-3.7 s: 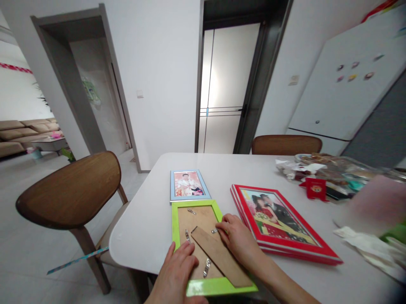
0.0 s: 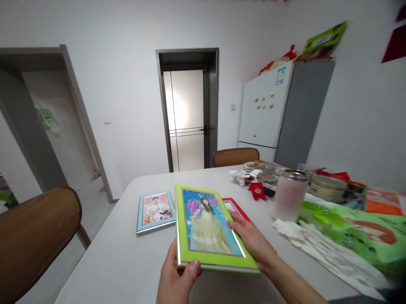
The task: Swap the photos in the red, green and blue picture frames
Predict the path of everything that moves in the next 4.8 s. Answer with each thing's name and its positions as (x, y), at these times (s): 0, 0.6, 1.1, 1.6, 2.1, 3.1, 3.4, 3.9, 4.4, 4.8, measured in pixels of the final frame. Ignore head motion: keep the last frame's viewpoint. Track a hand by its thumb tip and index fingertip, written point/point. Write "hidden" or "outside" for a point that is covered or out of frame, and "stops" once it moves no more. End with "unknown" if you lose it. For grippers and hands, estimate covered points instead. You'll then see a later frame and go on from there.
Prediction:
green picture frame: (208, 223) (230, 221) (230, 225) stops
light blue picture frame: (156, 209) (156, 209) (159, 234) (149, 240) (158, 262) (159, 267) (161, 267) (165, 267) (166, 266) (162, 267)
pink portrait photo with cream paper back: (156, 209) (156, 209) (160, 232) (148, 235) hidden hidden hidden hidden hidden hidden
left hand: (197, 256)/(188, 233) (207, 247)/(196, 229) (172, 281)/(167, 250) (147, 284)/(142, 271) outside/(128, 283) outside outside outside outside outside

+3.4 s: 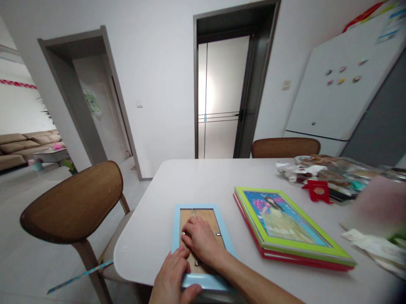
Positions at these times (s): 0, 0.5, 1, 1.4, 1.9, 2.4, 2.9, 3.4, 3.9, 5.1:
light blue picture frame: (202, 243) (205, 245) (205, 244) (203, 244) (209, 242) (206, 240) (211, 246) stops
brown backing board with stand: (202, 241) (203, 242) (202, 240) (198, 242) (186, 240) (150, 246) (142, 250) stops
pink portrait photo with cream paper back: hidden hidden hidden hidden (211, 216) (211, 216) (205, 236) (171, 239) (174, 244) (213, 242)
left hand: (199, 288)/(192, 275) (196, 294)/(192, 276) (200, 294)/(194, 278) (196, 296)/(195, 279) (173, 242)/(167, 230) (135, 248)/(131, 237) (233, 279)/(225, 238) (155, 255)/(152, 242) (158, 265)/(154, 256) (192, 266)/(191, 244)
right hand: (186, 233)/(185, 234) (218, 229)/(212, 232) (195, 214)/(192, 213) (210, 256)/(205, 239) (200, 247)/(195, 235) (228, 237)/(224, 219) (222, 229)/(222, 205) (229, 236)/(226, 218) (229, 236)/(224, 223) (226, 228)/(221, 212)

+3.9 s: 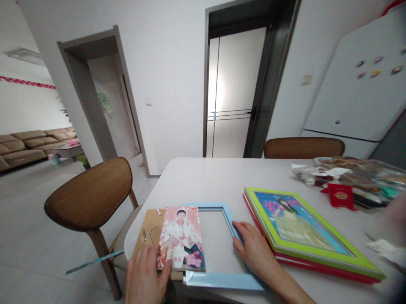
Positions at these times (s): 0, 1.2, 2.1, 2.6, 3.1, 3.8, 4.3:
brown backing board with stand: (152, 238) (152, 238) (158, 239) (165, 238) (215, 236) stops
pink portrait photo with cream paper back: (181, 238) (220, 239) (211, 239) (216, 239) hidden hidden hidden
left hand: (165, 257)/(162, 248) (199, 260)/(198, 240) (155, 281)/(159, 245) (151, 267)/(152, 247) (203, 266)/(208, 256) (213, 286)/(211, 269) (212, 288)/(211, 268)
right hand: (237, 235)/(232, 222) (234, 227)/(229, 210) (210, 239)/(204, 228) (180, 269)/(170, 244) (240, 265)/(225, 245) (233, 228)/(226, 231) (226, 256)/(215, 250)

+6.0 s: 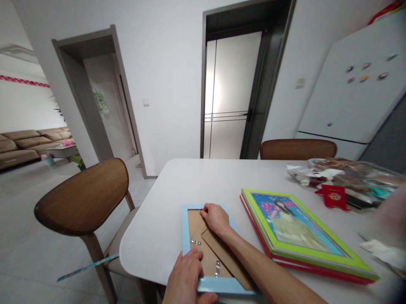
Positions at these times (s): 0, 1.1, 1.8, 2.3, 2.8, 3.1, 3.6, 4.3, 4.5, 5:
green picture frame: (297, 225) (297, 225) (297, 225) (281, 244) (202, 202) (204, 188) stops
red picture frame: (307, 268) (307, 268) (307, 268) (282, 252) (204, 207) (210, 209) stops
light blue picture frame: (213, 244) (235, 239) (322, 214) (286, 212) (203, 183) (202, 183) (202, 183) (203, 185) (200, 184) (234, 221)
brown backing board with stand: (211, 241) (222, 231) hidden hidden hidden hidden hidden hidden hidden hidden
pink portrait photo with cream paper back: hidden hidden (313, 212) (281, 211) (202, 183) (202, 182) (202, 182) (204, 184) (200, 183) hidden
left hand: (209, 300)/(207, 277) (217, 273)/(207, 271) (283, 237)/(264, 215) (254, 245)/(244, 220) (189, 199)/(188, 196) (184, 199)/(177, 191) (219, 197)/(204, 175) (193, 194)/(204, 217) (197, 205)/(202, 215) (235, 257)/(229, 231)
right hand: (203, 210)/(203, 214) (232, 235)/(215, 240) (321, 214)/(308, 204) (308, 227)/(294, 229) (222, 189)/(221, 188) (232, 191)/(236, 182) (221, 194)/(216, 178) (210, 193)/(210, 209) (209, 204)/(205, 196) (248, 229)/(239, 207)

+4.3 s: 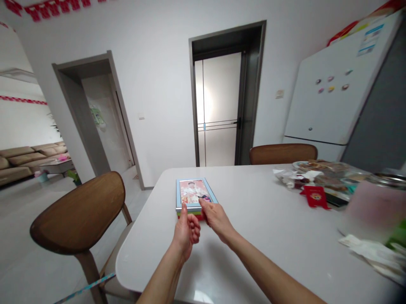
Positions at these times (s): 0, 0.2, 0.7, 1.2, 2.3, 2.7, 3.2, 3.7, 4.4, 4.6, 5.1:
light blue picture frame: (195, 193) (193, 193) (222, 226) (217, 271) (210, 271) (211, 270) (212, 271) (215, 267) (215, 267) (215, 267) (226, 265)
brown backing board with stand: hidden hidden hidden (217, 268) (209, 267) (210, 267) (210, 268) (205, 259) (149, 256) stops
pink portrait photo with cream paper back: (195, 193) (192, 192) hidden hidden hidden hidden hidden (211, 266) (211, 266) (211, 266) (226, 264)
left hand: (184, 203)/(195, 224) (190, 213)/(195, 222) (222, 259)/(216, 235) unknown
right hand: (200, 201)/(201, 216) (201, 212)/(197, 204) (232, 231)/(226, 212) (238, 259)/(227, 237) (204, 249)/(197, 247) (195, 259)/(193, 259) (218, 298)/(208, 284) (214, 268)/(203, 252) (233, 264)/(225, 267) (231, 256)/(224, 253) (241, 244)/(236, 225)

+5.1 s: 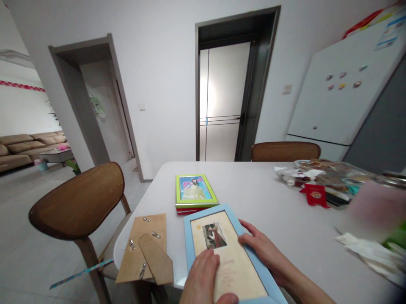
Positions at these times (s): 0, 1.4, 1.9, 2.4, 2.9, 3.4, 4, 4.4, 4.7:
light blue picture frame: (223, 256) (220, 262) (220, 262) (220, 262) (219, 259) (220, 255) (220, 255) (219, 255) (214, 253)
brown backing board with stand: (145, 247) (145, 247) (145, 247) (145, 247) (145, 247) (146, 245) (197, 251) (219, 253) (214, 251)
pink portrait photo with cream paper back: (222, 254) (181, 249) (209, 240) (222, 256) (220, 258) (219, 256) (219, 256) hidden hidden
left hand: (233, 302)/(219, 256) (173, 289)/(189, 257) (190, 250)/(185, 234) (213, 299)/(214, 267) (187, 298)/(189, 260) (136, 272)/(136, 256) (178, 287)/(179, 274) (212, 293)/(210, 285) outside/(212, 281)
right hand: (239, 236)/(234, 218) (206, 244)/(201, 230) (224, 231)/(218, 217) (233, 236)/(224, 227) (228, 239)/(225, 224) (159, 271)/(155, 245) (222, 283)/(207, 244) (246, 285)/(231, 262) (235, 269)/(226, 259)

